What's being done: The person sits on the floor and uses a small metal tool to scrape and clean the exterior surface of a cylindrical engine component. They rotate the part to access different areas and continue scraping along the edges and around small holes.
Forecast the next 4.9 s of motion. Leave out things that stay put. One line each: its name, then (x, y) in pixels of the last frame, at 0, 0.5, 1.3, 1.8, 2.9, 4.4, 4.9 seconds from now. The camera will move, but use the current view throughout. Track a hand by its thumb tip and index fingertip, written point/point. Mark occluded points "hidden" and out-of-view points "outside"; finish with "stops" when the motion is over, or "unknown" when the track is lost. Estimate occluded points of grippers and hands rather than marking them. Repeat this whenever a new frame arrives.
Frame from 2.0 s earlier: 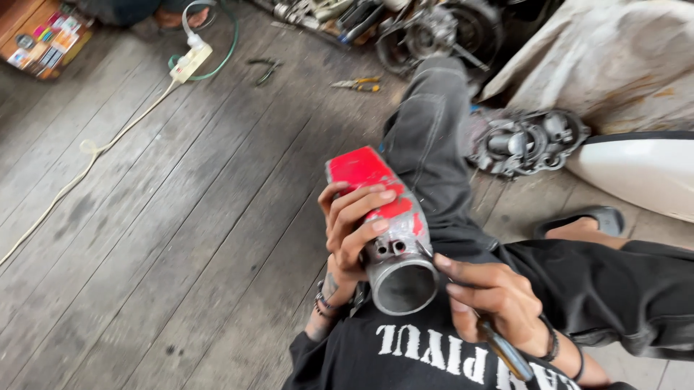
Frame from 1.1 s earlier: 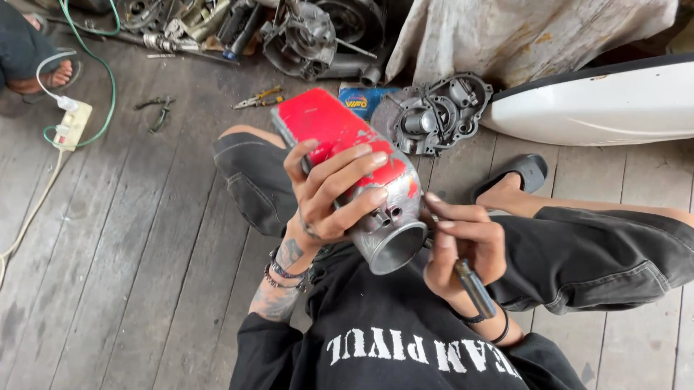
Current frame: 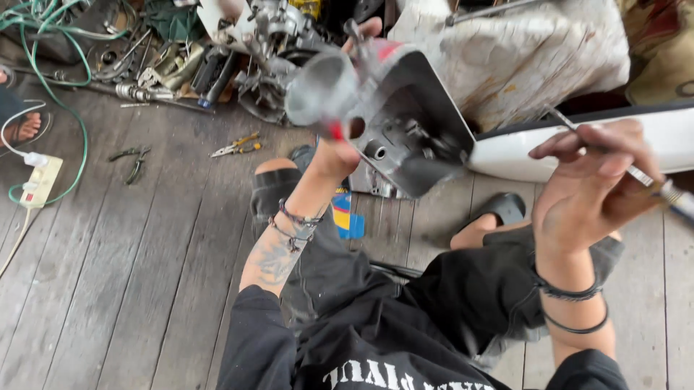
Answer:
red and silver metal engine housing: (388, 117) (413, 107) (411, 114) (405, 105) (396, 122) (386, 115) (376, 128)
screwdriver with blue and amber handle: (645, 181) (592, 129) (576, 157) (591, 119) (573, 129) (552, 137) (531, 141)
left hand: (368, 161)/(371, 146) (401, 165)/(435, 58) (409, 92)/(444, 79) (383, 140)/(447, 84) (423, 101)/(441, 92) (393, 85)/(434, 104) (335, 154)/(423, 109)
right hand: (616, 160)/(590, 135) (537, 102)/(516, 99) (520, 144)/(491, 139) (541, 123)/(499, 138) (525, 129)/(488, 150) (505, 141)/(467, 166) (492, 143)/(453, 164)

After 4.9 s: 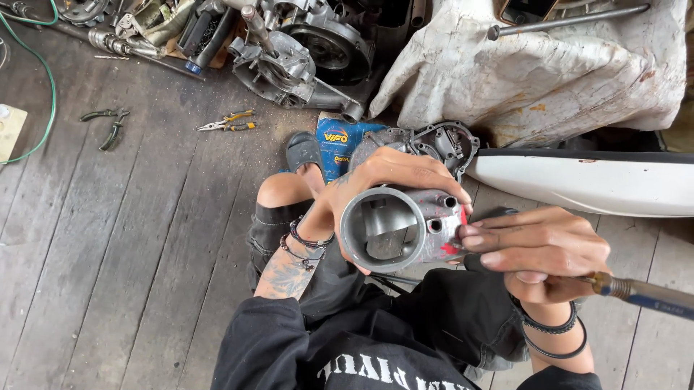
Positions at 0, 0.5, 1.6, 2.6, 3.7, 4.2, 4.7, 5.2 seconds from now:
red and silver metal engine housing: (407, 225) (408, 221) (424, 217) (403, 150) (387, 124) (349, 131) (405, 150) (485, 193)
screwdriver with blue and amber handle: (596, 284) (607, 298) (601, 302) (520, 303) (514, 230) (479, 227) (532, 215) (618, 108)
left hand: (354, 262)/(465, 200) (365, 265)/(465, 201) (420, 209)/(463, 171) (395, 187)/(400, 161) (402, 147)/(393, 112) (363, 146)/(367, 110) (423, 201)/(396, 117) (451, 267)/(475, 127)
right hand: (548, 278)/(487, 263) (549, 288)/(486, 267) (530, 255)/(494, 239) (482, 237)/(464, 217) (463, 181)/(447, 156) (443, 174)/(434, 154) (469, 173)/(451, 163) (553, 117)/(539, 142)

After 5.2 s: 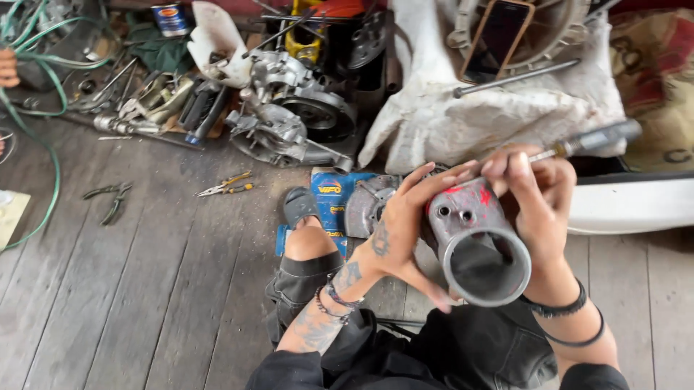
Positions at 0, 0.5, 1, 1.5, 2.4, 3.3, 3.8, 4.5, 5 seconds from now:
red and silver metal engine housing: (472, 227) (465, 214) (422, 200) (419, 200) (432, 201) (431, 200) stops
screwdriver with blue and amber handle: (564, 148) (647, 354) (527, 298) (508, 301) (525, 296) (536, 287) (522, 287) (540, 278) (553, 277)
left hand: (454, 298)/(453, 174) (501, 284)/(452, 224) (444, 253)/(398, 213) (440, 253)/(398, 216) (454, 252)/(408, 215) (453, 252)/(408, 213) (455, 251)/(410, 212) (455, 252)/(407, 212) (448, 255)/(402, 213)
right hand: (515, 159)/(508, 180) (584, 286)/(546, 254) (467, 270)/(452, 238) (457, 265)/(445, 240) (477, 245)/(457, 228) (483, 244)/(453, 230) (472, 233)/(448, 220) (487, 231)/(462, 221) (493, 238)/(466, 233)

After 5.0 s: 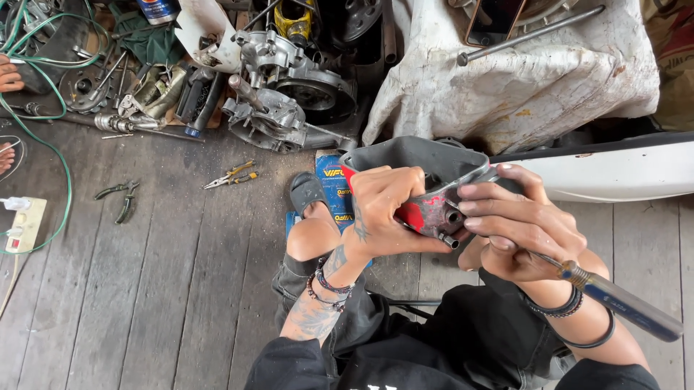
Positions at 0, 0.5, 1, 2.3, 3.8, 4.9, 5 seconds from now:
red and silver metal engine housing: (428, 192) (422, 193) (390, 194) (387, 191) (403, 190) stops
screwdriver with blue and amber handle: (573, 273) (562, 278) (515, 276) (496, 261) (512, 278) (518, 280) (518, 281)
left hand: (453, 254)/(402, 208) (445, 256)/(393, 210) (429, 241)/(368, 210) (431, 220)/(377, 203) (446, 229)/(380, 211) (446, 232)/(388, 212) (446, 232)/(387, 212)
right hand: (503, 232)/(473, 226) (492, 242)/(460, 232) (450, 232)/(431, 220) (437, 227)/(416, 214) (448, 246)/(424, 229) (452, 247)/(427, 231) (453, 252)/(427, 234)

